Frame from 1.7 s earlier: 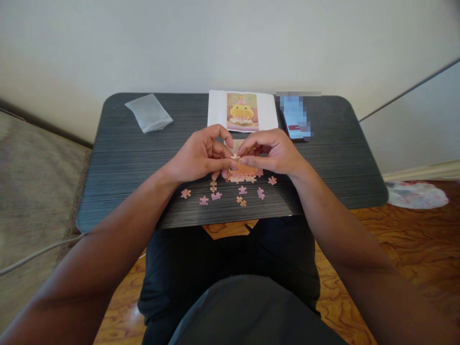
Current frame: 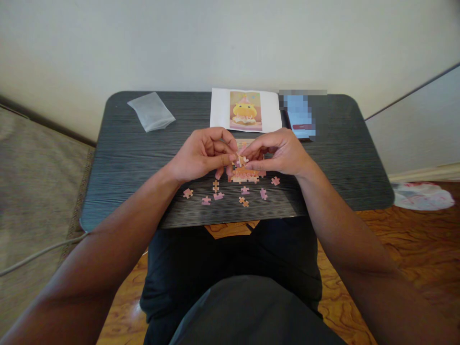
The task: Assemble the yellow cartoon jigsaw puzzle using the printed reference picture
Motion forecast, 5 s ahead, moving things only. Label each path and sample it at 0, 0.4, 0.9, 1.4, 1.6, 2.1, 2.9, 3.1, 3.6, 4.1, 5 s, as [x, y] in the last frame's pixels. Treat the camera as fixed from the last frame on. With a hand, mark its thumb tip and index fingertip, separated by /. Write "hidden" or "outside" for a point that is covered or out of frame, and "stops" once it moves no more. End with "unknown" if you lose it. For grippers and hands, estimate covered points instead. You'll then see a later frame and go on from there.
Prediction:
orange and cream jigsaw piece: [242, 160] [242, 160] [243, 160] [243, 160] [243, 161] [243, 160] [241, 161] [231, 158] [213, 166] [209, 171] [209, 171]
left hand: [244, 162]/[236, 151] [244, 166]/[237, 152] [244, 167]/[238, 155] [244, 167]/[238, 155] [244, 166]/[238, 155] [244, 166]/[238, 156] [244, 167]/[236, 156] [238, 161]/[231, 153] [214, 167]/[216, 166] [212, 165]/[212, 163] [186, 199]/[189, 195]
right hand: [247, 171]/[243, 159] [248, 171]/[243, 159] [247, 172]/[244, 160] [247, 172]/[243, 159] [247, 172]/[244, 160] [247, 172]/[243, 160] [245, 172]/[242, 160] [246, 167]/[243, 158] [250, 154]/[253, 158] [251, 151]/[254, 155] [259, 143]/[264, 153]

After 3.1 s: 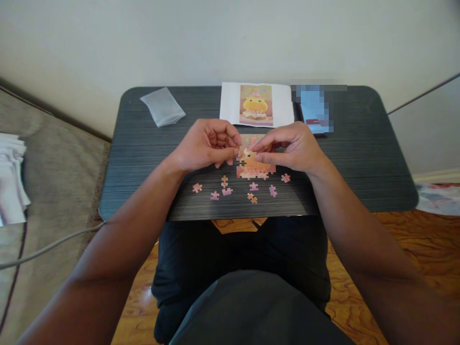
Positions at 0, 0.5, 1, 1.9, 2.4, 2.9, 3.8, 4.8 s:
orange and cream jigsaw piece: [241, 152] [222, 161] [218, 166] stops
pink and peach jigsaw piece: [197, 188] [197, 188] [197, 188] [196, 188] [211, 186] [255, 191] [274, 198] [280, 177]
left hand: [248, 156]/[241, 148] [223, 162]/[225, 161] [221, 160]/[221, 158] [195, 193]/[198, 189] [211, 191]/[208, 189] [256, 195]/[255, 192] [273, 204]/[272, 202] [249, 200]/[255, 200]
right hand: [256, 162]/[253, 153] [260, 149]/[263, 153] [262, 146]/[265, 150] [270, 137]/[275, 148] [275, 137]/[278, 147] [279, 133]/[280, 143] [277, 210]/[277, 199] [280, 183]/[283, 178]

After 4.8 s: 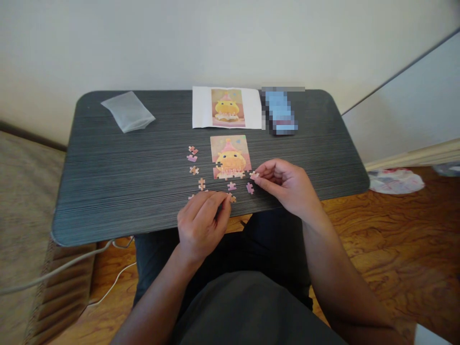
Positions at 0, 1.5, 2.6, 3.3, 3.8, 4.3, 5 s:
pink and peach jigsaw piece: [254, 175] [265, 189] hidden hidden hidden [263, 189] [263, 189]
orange-brown jigsaw piece: [231, 198] [231, 198] [231, 198] [231, 198] [231, 200] [250, 172] [246, 174]
left hand: [226, 200]/[231, 200] [177, 177]/[178, 179] [201, 130]/[196, 131] [189, 158]/[192, 148] [194, 158]/[192, 149] [197, 156]/[192, 148] [194, 153]/[193, 148]
right hand: [254, 181]/[257, 176] [270, 193]/[266, 188] [250, 180]/[248, 176] [240, 202]/[241, 198] [235, 203]/[236, 202] [256, 175]/[256, 173] [253, 178]/[252, 175]

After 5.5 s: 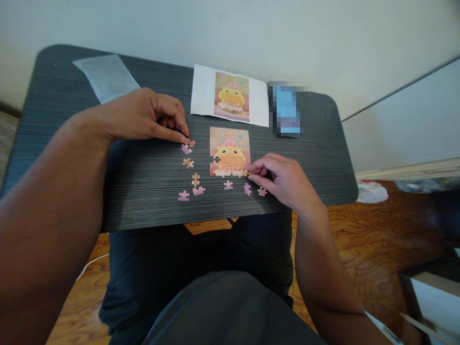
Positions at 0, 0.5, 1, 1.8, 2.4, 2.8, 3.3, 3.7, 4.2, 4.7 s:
orange-brown jigsaw piece: [244, 172] [244, 173] [244, 173] [244, 172] [245, 174] [244, 173] [244, 173] [244, 173] [245, 173] [259, 171]
right hand: [251, 178]/[250, 174] [251, 177]/[248, 173] [251, 177]/[248, 174] [251, 177]/[249, 173] [251, 177]/[248, 174] [249, 178]/[247, 175] [249, 178]/[247, 175] [249, 178]/[247, 173] [250, 178]/[250, 174] [261, 178]/[253, 163]

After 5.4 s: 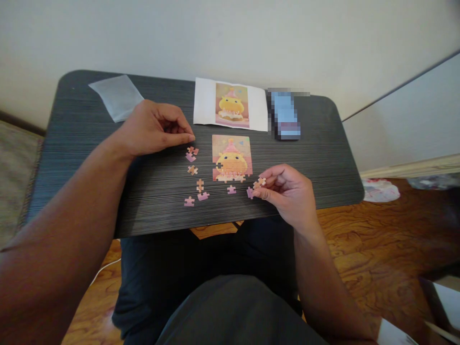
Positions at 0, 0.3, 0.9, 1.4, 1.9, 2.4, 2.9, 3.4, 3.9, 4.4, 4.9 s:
orange-brown jigsaw piece: [259, 182] [253, 185] [247, 188] [248, 188] [244, 187] [242, 184] stops
left hand: [198, 138]/[191, 137] [234, 183]/[232, 185] [241, 193]/[239, 194] [240, 190]/[237, 198] [237, 188]/[231, 193] [235, 184]/[233, 190] [232, 184]/[228, 191] [234, 182]/[231, 189] [235, 183]/[228, 191] [234, 184]/[228, 192] [228, 172]/[224, 181]
right hand: [250, 193]/[261, 181] [241, 193]/[256, 186] [238, 197]/[251, 192] [240, 196]/[250, 192] [247, 191]/[248, 189] [247, 188]/[247, 185] [246, 187]/[247, 183] [249, 187]/[247, 185] [250, 187]/[247, 184] [250, 186]/[246, 185] [266, 182]/[265, 182]

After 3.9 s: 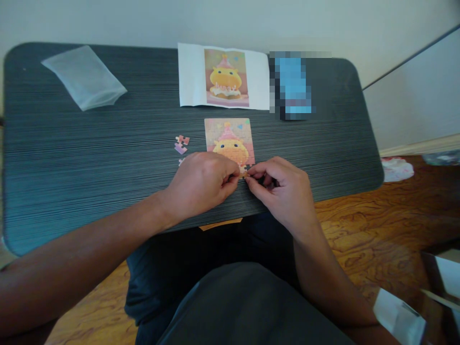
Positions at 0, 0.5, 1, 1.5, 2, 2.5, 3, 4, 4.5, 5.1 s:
left hand: [234, 176]/[227, 185] [233, 177]/[227, 186] [226, 163]/[222, 175] [200, 130]/[200, 131] [210, 166]/[211, 168] [207, 157]/[208, 161] [207, 154]/[211, 157] [191, 145]/[194, 145] [192, 181]/[194, 174] [196, 181]/[192, 181]
right hand: [252, 179]/[248, 176] [253, 178]/[247, 178] [271, 173]/[269, 173] [258, 186]/[266, 172] [259, 186]/[261, 178] [240, 202]/[233, 189] [251, 203]/[243, 193] [272, 187]/[270, 184] [274, 186]/[275, 187] [275, 187]/[275, 189]

